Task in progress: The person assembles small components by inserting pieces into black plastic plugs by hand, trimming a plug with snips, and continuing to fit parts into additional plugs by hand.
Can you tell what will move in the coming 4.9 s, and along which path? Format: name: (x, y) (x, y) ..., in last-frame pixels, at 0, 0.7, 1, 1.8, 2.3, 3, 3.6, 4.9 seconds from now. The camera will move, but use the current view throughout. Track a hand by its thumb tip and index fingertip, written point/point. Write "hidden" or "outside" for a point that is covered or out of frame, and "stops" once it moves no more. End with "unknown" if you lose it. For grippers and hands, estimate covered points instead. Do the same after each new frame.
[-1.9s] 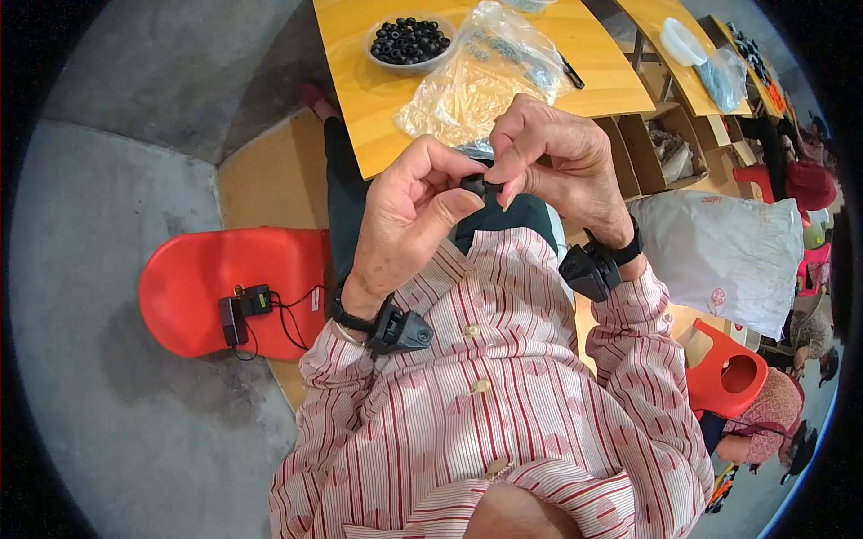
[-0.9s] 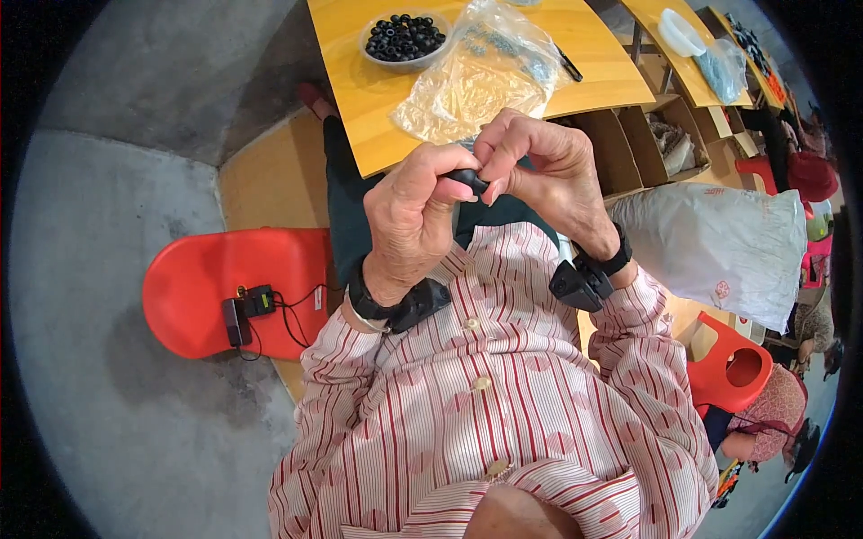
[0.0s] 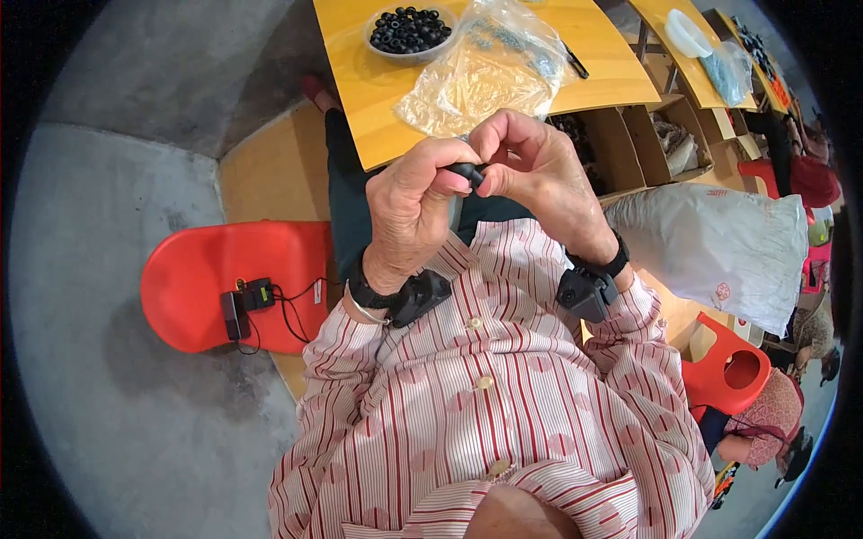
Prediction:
black plastic plug: (467, 172) (465, 175) (454, 172) (463, 174) (463, 174) (460, 178) (451, 172) (427, 169)
left hand: (467, 167)/(463, 160) (468, 169)/(469, 164) (455, 166)/(461, 167) (445, 165)/(451, 158) (449, 175)/(456, 165) (453, 185)/(457, 162) (456, 181)/(455, 162) (421, 165)/(420, 148)
right hand: (472, 187)/(477, 157) (471, 192)/(461, 157) (457, 186)/(448, 155) (463, 185)/(474, 160) (482, 187)/(487, 177) (487, 196)/(480, 195) (472, 190)/(486, 181) (508, 222)/(511, 207)

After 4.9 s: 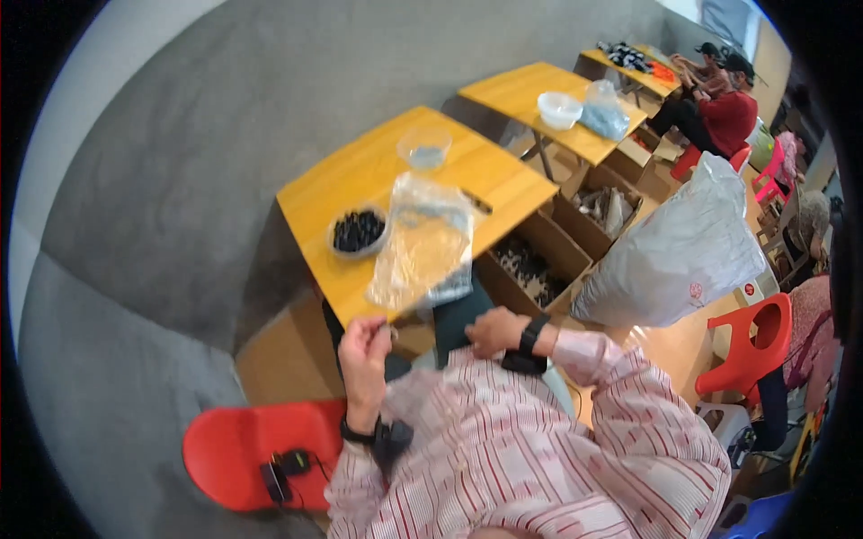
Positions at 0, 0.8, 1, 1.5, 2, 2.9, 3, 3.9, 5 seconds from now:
black plastic plug: (391, 331) (386, 298) (393, 307) (434, 328) (431, 328) (442, 348) (444, 351) (449, 360) (449, 350)
left hand: (386, 330)/(382, 319) (382, 297)/(381, 280) (390, 308)/(390, 289) (438, 332)/(441, 316) (433, 332)/(433, 315) (441, 351)/(431, 333) (442, 353)/(428, 333) (442, 361)/(439, 339) (451, 374)/(448, 339)
right hand: (479, 351)/(479, 339) (466, 318)/(476, 322) (454, 355)/(461, 338) (451, 347)/(446, 331) (443, 364)/(455, 338) (444, 377)/(452, 333) (445, 379)/(446, 337) (441, 379)/(456, 352) (441, 372)/(475, 344)

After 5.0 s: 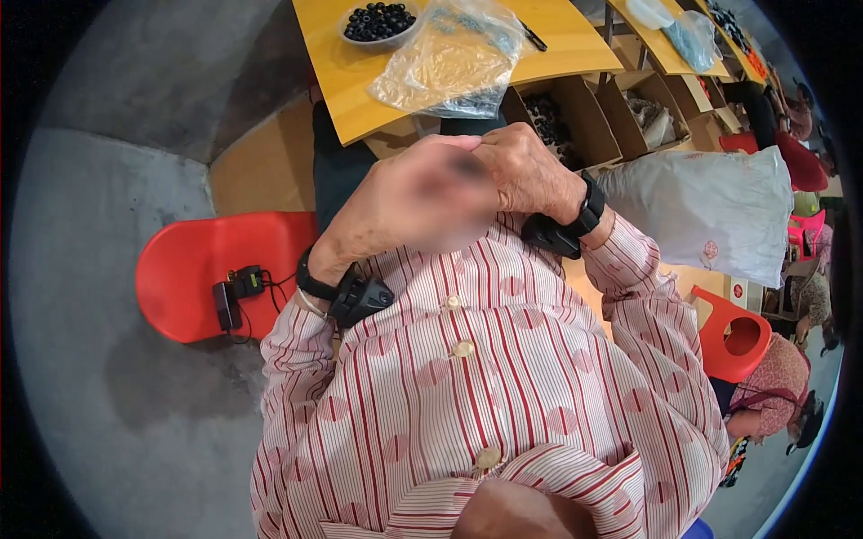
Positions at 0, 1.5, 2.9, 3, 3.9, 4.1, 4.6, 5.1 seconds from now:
black plastic plug: (467, 168) (464, 219) (436, 195) (441, 196) (447, 188) (448, 192) stops
left hand: (465, 199)/(471, 154) (465, 273)/(459, 198) (413, 198)/(432, 176) (421, 195)/(437, 173) (436, 195)/(444, 186) (439, 199)/(442, 186) (444, 202)/(438, 187) (448, 204)/(436, 187)
right hand: (447, 194)/(496, 176) (434, 244)/(446, 204) (456, 218)/(468, 179) (454, 214)/(463, 181) (455, 202)/(463, 169) (453, 190)/(460, 172) (465, 189)/(467, 179) (461, 195)/(468, 182)

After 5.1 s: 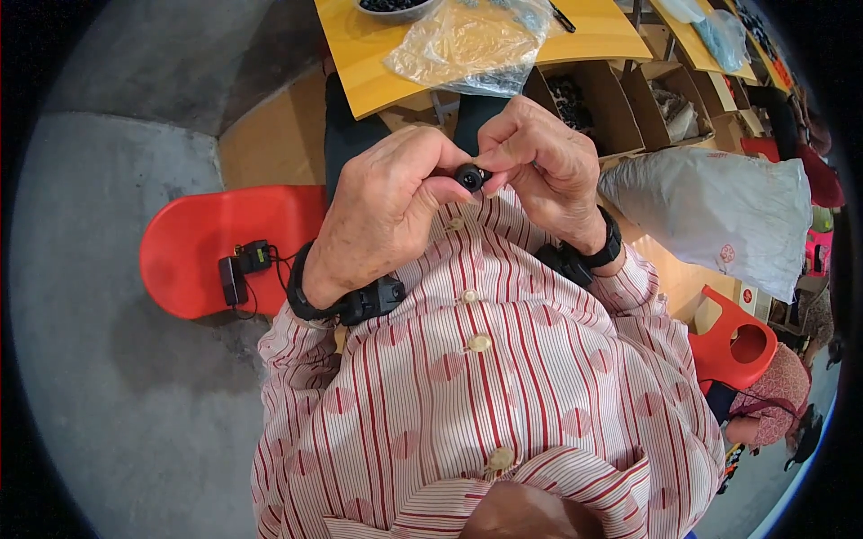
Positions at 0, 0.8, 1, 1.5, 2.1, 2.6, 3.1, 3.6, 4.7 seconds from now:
black plastic plug: (471, 177) (468, 179) (470, 181) (463, 159) (457, 137) (457, 132) (453, 128) (431, 82) (414, 55)
black thread snips: (561, 18) (561, 18) (561, 18) (561, 18) (561, 18) (561, 18) (561, 18) (561, 18) (500, 21)
left hand: (466, 186)/(454, 167) (461, 187)/(463, 184) (460, 183)/(467, 183) (460, 165)/(464, 166) (455, 148)/(453, 136) (451, 136)/(449, 133) (447, 129)/(454, 130) (425, 89)/(431, 89) (417, 66)/(410, 60)
right hand: (480, 177)/(489, 163) (472, 182)/(491, 163) (477, 181)/(491, 162) (475, 153)/(484, 129) (480, 157)/(486, 145) (476, 150)/(468, 112) (481, 138)/(475, 114) (570, 18)/(567, 12) (518, 28)/(495, 22)

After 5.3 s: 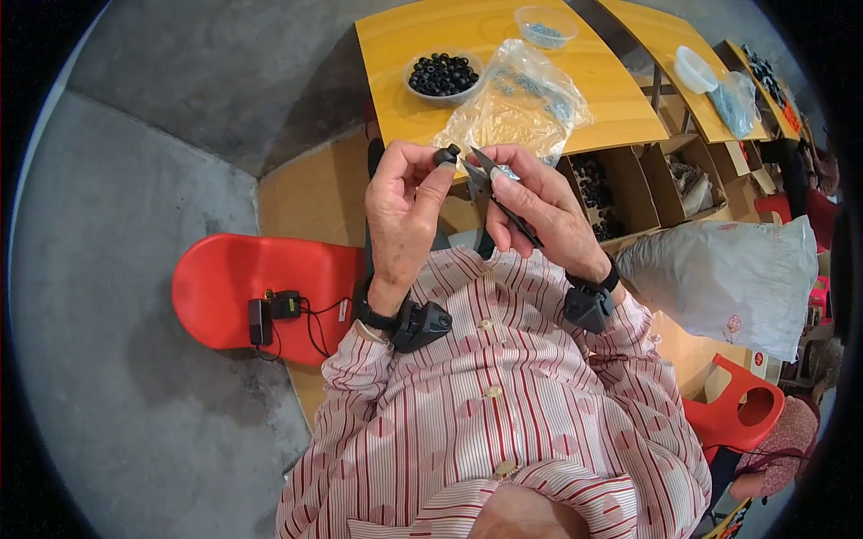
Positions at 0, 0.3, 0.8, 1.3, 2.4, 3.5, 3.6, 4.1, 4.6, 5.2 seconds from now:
black plastic plug: (446, 156) (451, 157) (450, 160) (449, 169) (437, 160) (489, 185) (492, 189) (482, 192) (491, 213) (502, 217)
black thread snips: (502, 197) (503, 195) (498, 199) (493, 204) (530, 184) (528, 165) (527, 166) (553, 210) (519, 247) (534, 246)
left hand: (448, 168)/(438, 161) (454, 167)/(445, 162) (452, 168)/(442, 158) (450, 173)/(437, 166) (427, 165)/(432, 175) (466, 180)/(482, 193) (475, 187)/(486, 193) (465, 190)/(475, 194) (474, 214)/(480, 213) (482, 202)/(488, 216)
right hand: (502, 177)/(475, 165) (506, 169)/(472, 162) (491, 172)/(462, 154) (486, 173)/(463, 178) (512, 175)/(501, 182) (501, 177)/(485, 169) (500, 177)/(486, 170) (503, 215)/(504, 173) (492, 227)/(491, 184) (494, 233)/(497, 203)

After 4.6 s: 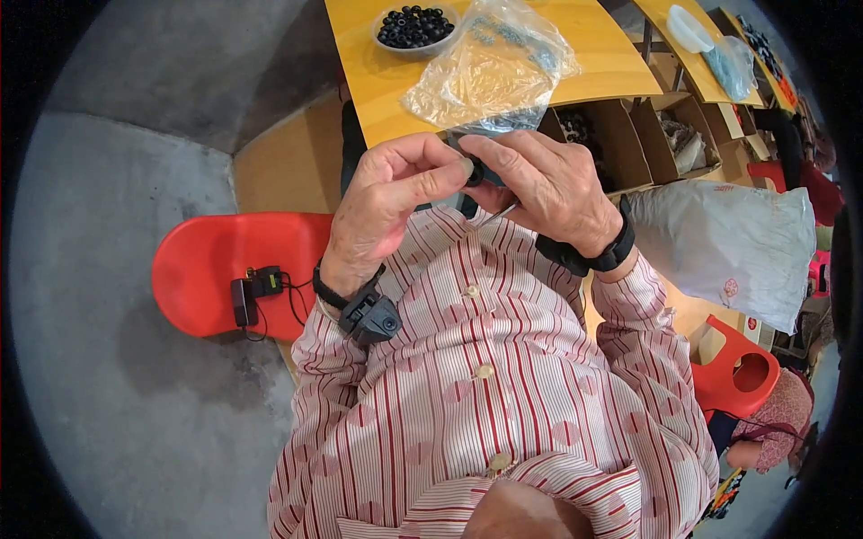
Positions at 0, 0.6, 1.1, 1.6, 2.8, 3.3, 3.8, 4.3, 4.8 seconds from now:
black plastic plug: (473, 171) (486, 175) (500, 187) (516, 185) hidden hidden hidden hidden hidden
black thread snips: (507, 209) (523, 207) (537, 220) (548, 211) (581, 47) (579, 46) (580, 51) (574, 46) (566, 39)
left hand: (453, 173)/(460, 172) (461, 159)/(470, 175) (456, 161)/(471, 171) (436, 167)/(446, 177) (251, 387)/(254, 366) unknown
right hand: (475, 187)/(472, 138) (477, 194)/(479, 159) (490, 195)/(494, 164) (509, 192)/(518, 165) (571, 53)/(579, 44) (572, 55)/(580, 43) (578, 54)/(578, 50) (553, 12)/(547, 4) (418, 44)/(414, 38)

